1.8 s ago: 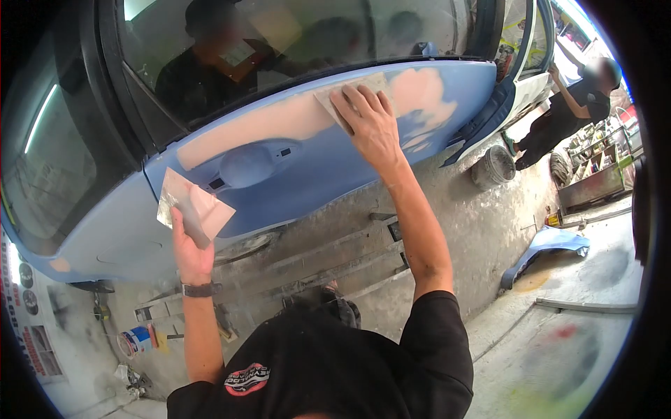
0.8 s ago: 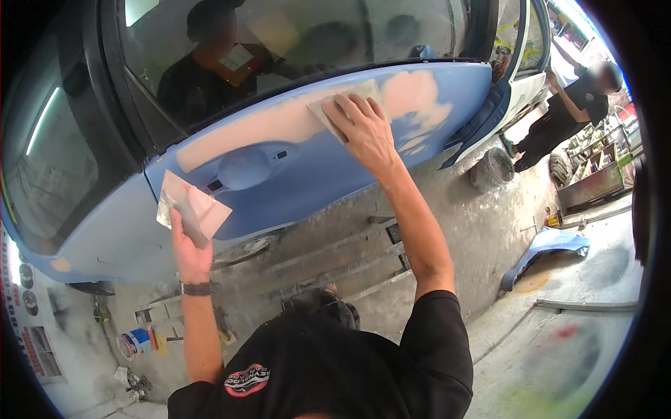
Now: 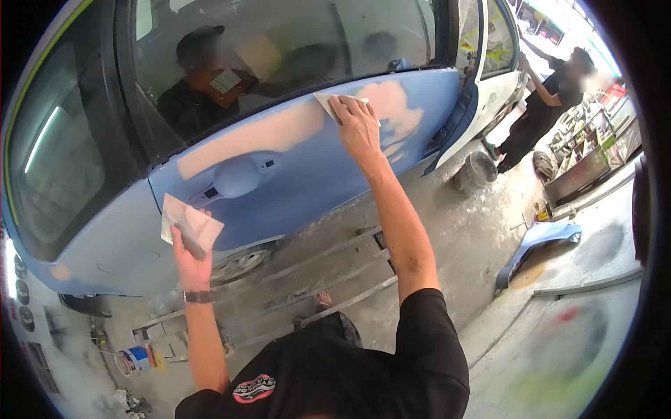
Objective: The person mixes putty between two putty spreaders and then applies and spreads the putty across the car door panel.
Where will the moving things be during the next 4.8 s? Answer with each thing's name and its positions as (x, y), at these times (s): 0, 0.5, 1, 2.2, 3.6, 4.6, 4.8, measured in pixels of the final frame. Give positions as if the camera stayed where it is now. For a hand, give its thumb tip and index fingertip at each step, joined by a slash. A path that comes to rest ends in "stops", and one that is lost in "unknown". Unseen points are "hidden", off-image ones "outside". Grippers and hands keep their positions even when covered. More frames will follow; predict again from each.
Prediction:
metal putty spreader: (191, 226) (223, 281) (269, 286) (367, 239) (374, 160) (272, 186) (267, 187)
metal putty spreader: (346, 111) (333, 180) (329, 280) hidden (430, 165) (368, 111) (373, 131)
left hand: (171, 227)/(187, 209) (204, 283)/(217, 271) (250, 286)/(270, 278) (351, 241)/(359, 225) (371, 164)/(377, 165) (260, 191)/(263, 180) (254, 193)/(257, 181)
right hand: (338, 115)/(334, 99) (334, 192)/(327, 175) (342, 306)/(324, 285) (445, 260)/(435, 242) (428, 197)/(421, 174) (363, 124)/(354, 107) (366, 139)/(356, 123)

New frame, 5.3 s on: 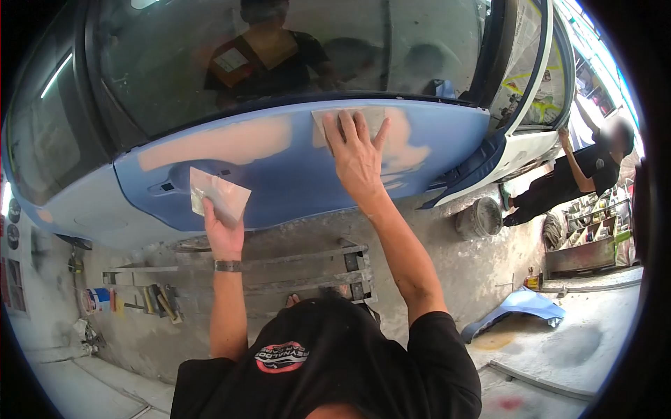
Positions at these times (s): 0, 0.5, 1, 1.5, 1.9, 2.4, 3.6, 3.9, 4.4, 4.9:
metal putty spreader: (347, 127) (345, 168) (341, 131) (340, 139) (340, 168) (347, 147) (336, 188) (350, 138) (344, 131) (336, 173)
right hand: (339, 141)/(331, 114) (335, 178)/(326, 156) (330, 144)/(322, 117) (333, 154)/(319, 127) (330, 181)/(320, 161) (335, 162)/(329, 135) (328, 200)/(318, 179) (341, 155)/(332, 127) (336, 143)/(323, 116) (329, 186)/(317, 162)

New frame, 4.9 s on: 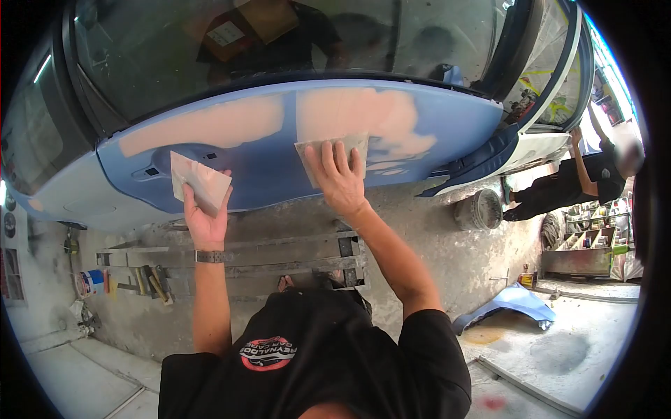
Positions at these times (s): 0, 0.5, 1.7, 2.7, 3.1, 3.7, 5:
metal putty spreader: (199, 181) (198, 181) (198, 182) (257, 228) (283, 233) (236, 184) (232, 183)
metal putty spreader: (332, 159) (348, 117) (341, 176) (355, 271) (341, 276) (387, 124) (356, 165)
left hand: (184, 185)/(200, 167) (181, 185)/(198, 167) (181, 185)/(201, 168) (238, 239)/(255, 219) (273, 245)/(289, 236) (217, 189)/(230, 170) (211, 183)/(228, 165)
right hand: (324, 172)/(312, 146) (341, 136)/(333, 104) (334, 186)/(325, 161) (341, 300)/(332, 276) (330, 303)/(311, 280) (374, 135)/(371, 109) (348, 174)/(342, 158)

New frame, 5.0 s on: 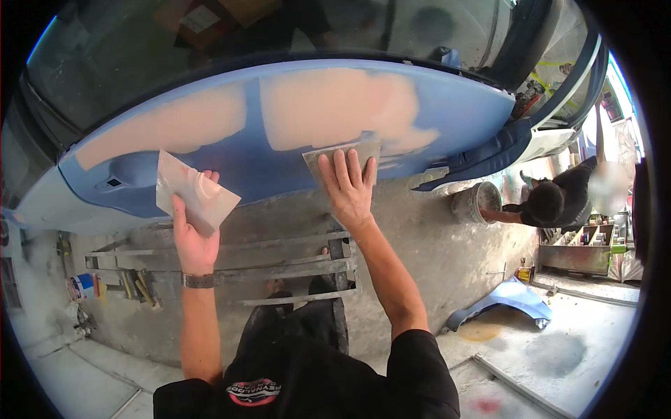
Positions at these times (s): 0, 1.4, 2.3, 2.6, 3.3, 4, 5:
metal putty spreader: (195, 193) (194, 192) (192, 191) (193, 192) (224, 208) (244, 177) (236, 195)
metal putty spreader: (343, 164) (332, 165) (352, 113) (335, 154) (366, 205) (380, 184) (386, 129)
left hand: (170, 196)/(190, 171) (169, 195)/(188, 169) (167, 197)/(187, 170) (167, 197)/(187, 170) (199, 212)/(216, 190) (219, 189)/(238, 167) (211, 196)/(227, 172)
right hand: (333, 174)/(326, 156) (322, 171)/(313, 151) (344, 129)/(331, 93) (325, 166)/(315, 139) (356, 229)/(351, 202) (371, 213)/(363, 181) (375, 143)/(371, 113)

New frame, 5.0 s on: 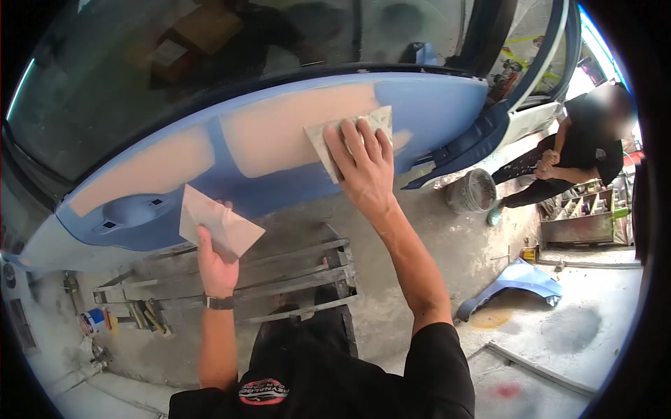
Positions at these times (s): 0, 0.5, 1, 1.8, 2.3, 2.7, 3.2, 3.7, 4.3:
metal putty spreader: (350, 141) (336, 173) (357, 114) (326, 182) (347, 124) (346, 114) (333, 168) (363, 174) (393, 108)
right hand: (342, 157)/(332, 128) (328, 187)/(321, 169) (354, 132)/(335, 98) (322, 194)/(312, 173) (346, 144)/(330, 111) (343, 133)/(323, 100) (326, 177)/(314, 157) (357, 184)/(354, 159) (394, 122)/(378, 91)

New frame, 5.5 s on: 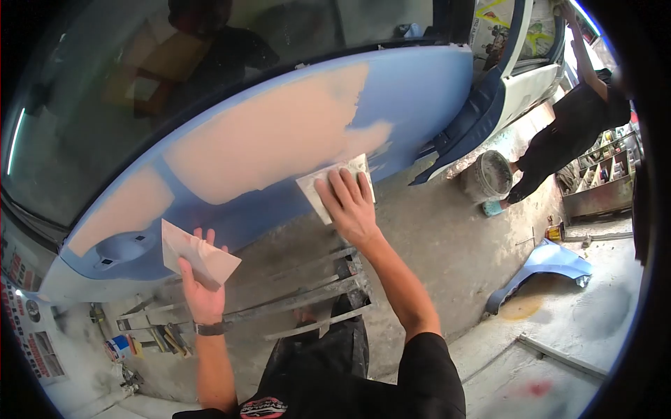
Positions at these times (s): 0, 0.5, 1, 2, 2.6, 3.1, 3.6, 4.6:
metal putty spreader: (198, 255) (201, 254) (200, 254) (201, 254) (201, 260) (233, 281) (273, 357) outside
metal putty spreader: (337, 186) (340, 98) (350, 137) (329, 136) (313, 189) (333, 227) (293, 385) outside
left hand: (176, 260)/(187, 232) (179, 260)/(187, 233) (178, 261)/(187, 233) (179, 261)/(187, 233) (180, 265)/(189, 237) (209, 285)/(225, 269) (241, 335)/(266, 341) outside
right hand: (332, 196)/(323, 177) (343, 117)/(323, 86) (351, 156)/(330, 134) (335, 158)/(304, 128) (309, 196)/(296, 181) (332, 254)/(322, 221) (308, 393)/(276, 384) outside

